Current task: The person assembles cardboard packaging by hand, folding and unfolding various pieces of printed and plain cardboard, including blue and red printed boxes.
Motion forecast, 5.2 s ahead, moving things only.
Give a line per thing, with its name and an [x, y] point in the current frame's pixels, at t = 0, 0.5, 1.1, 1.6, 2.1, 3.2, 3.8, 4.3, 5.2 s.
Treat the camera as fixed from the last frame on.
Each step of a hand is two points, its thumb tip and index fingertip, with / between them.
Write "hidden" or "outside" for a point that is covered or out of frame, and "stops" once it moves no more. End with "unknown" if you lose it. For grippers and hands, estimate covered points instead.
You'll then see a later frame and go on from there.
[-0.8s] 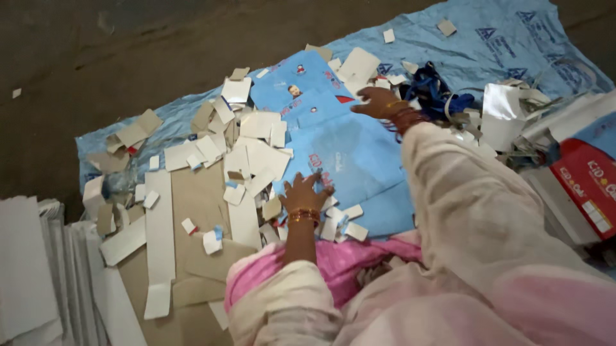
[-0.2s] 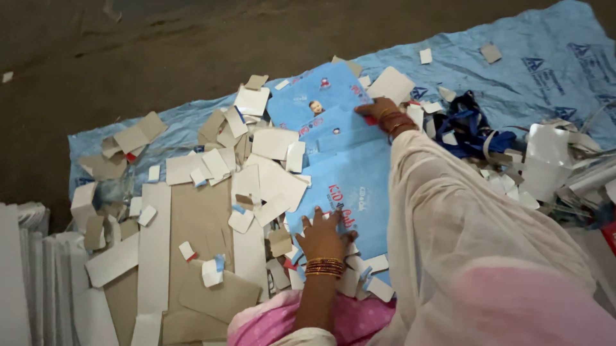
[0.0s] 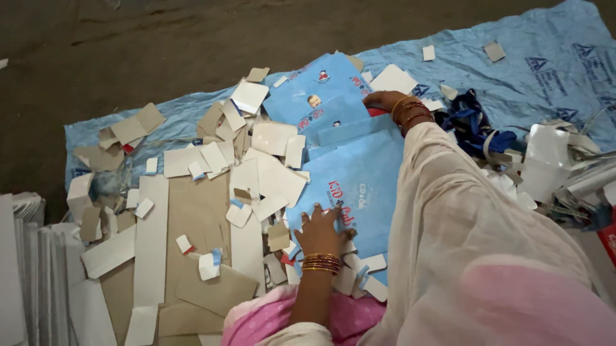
blue and red printed cardboard box: [318, 100] [333, 46] [330, 177] [324, 233] hidden [343, 191] [322, 130] [388, 139] [405, 130]
large white die-cut cardboard sheet: hidden hidden [422, 175] [384, 193] [427, 188] [143, 258] stops
left hand: [354, 235]/[338, 207] [353, 236]/[338, 208] [325, 195]/[307, 184] [288, 212]/[265, 193] [294, 217]/[272, 202] [298, 195]/[273, 195] [256, 217]/[257, 205] [331, 212]/[330, 200] [298, 199]/[275, 190]
right hand: [365, 101]/[369, 105] [393, 70]/[392, 70] [456, 199]/[450, 181] [434, 210]/[404, 223] [442, 249]/[440, 227] [415, 191]/[422, 172] [426, 181]/[418, 172] [415, 188]/[414, 176] [433, 202]/[436, 199]

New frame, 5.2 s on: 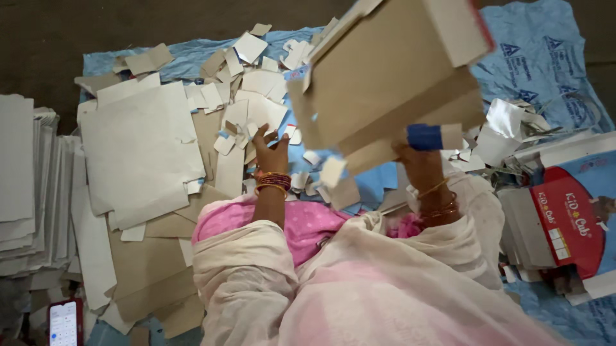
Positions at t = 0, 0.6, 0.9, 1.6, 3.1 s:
blue and red printed cardboard box: [385, 82] [331, 126] [331, 128] [298, 100] [376, 75]
left hand: [286, 136]/[267, 127] [288, 128]/[300, 122] [298, 151]/[293, 128] [268, 138]/[255, 108] [296, 123]/[281, 104]
right hand: [398, 144]/[401, 142] [380, 160]/[353, 146] [372, 169]/[349, 161] [376, 159]/[372, 144] [411, 128]/[414, 117]

